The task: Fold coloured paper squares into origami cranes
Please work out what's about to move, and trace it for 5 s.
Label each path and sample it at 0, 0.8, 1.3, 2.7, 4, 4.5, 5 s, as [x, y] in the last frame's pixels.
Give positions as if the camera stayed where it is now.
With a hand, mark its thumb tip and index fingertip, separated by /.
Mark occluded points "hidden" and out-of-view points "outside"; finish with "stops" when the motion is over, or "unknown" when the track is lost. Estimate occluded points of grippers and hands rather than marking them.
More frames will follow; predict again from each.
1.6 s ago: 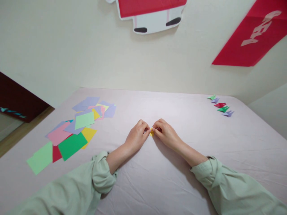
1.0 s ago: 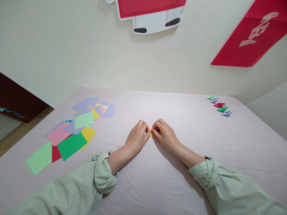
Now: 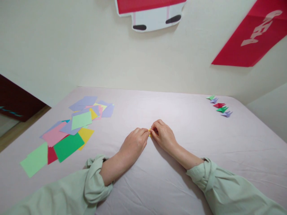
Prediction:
left hand: [147, 139]/[151, 135] [147, 139]/[152, 134] [146, 138]/[152, 133] [143, 136]/[149, 132] [151, 128]/[152, 128] stops
right hand: [152, 130]/[152, 132] [154, 132]/[151, 131] [154, 132]/[149, 131] [160, 133]/[154, 131] [156, 130]/[151, 124] [154, 131]/[151, 128] [155, 132]/[150, 128]

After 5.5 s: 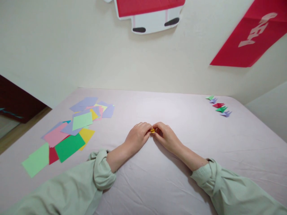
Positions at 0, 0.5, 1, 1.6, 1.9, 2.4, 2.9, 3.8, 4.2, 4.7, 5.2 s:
left hand: [150, 132]/[152, 133] [148, 133]/[149, 133] [150, 132]/[150, 133] [146, 133]/[151, 131] [150, 139]/[154, 131] [152, 135]/[153, 132] [147, 132]/[150, 130] [148, 134]/[153, 130] [149, 134]/[150, 130] [150, 134]/[150, 130] [150, 129]/[154, 127]
right hand: [154, 132]/[151, 131] [159, 132]/[153, 126] [156, 131]/[155, 132] [158, 131]/[155, 130] [159, 133]/[153, 129] [159, 132]/[154, 131] [160, 132]/[155, 128] [161, 131]/[155, 132] [161, 131]/[153, 130] [161, 130]/[155, 128] [154, 132]/[154, 131]

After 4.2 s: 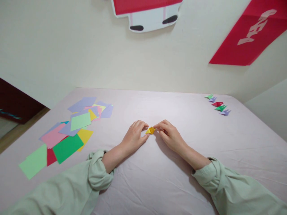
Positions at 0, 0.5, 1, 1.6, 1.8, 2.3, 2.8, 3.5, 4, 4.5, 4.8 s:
left hand: [149, 134]/[149, 130] [149, 134]/[149, 130] [149, 129]/[154, 127] [151, 130]/[151, 132] [151, 130]/[151, 132] [150, 129]/[151, 130] [145, 128]/[149, 128] [145, 128]/[149, 125] [146, 130]/[145, 119] [145, 130]/[144, 120] [148, 130]/[150, 126]
right hand: [160, 131]/[153, 129] [161, 130]/[155, 127] [154, 131]/[154, 131] [153, 131]/[154, 132] [153, 131]/[154, 133] [153, 131]/[154, 133] [160, 126]/[158, 127] [162, 121]/[160, 126] [159, 129]/[156, 120] [158, 129]/[157, 120] [159, 129]/[155, 126]

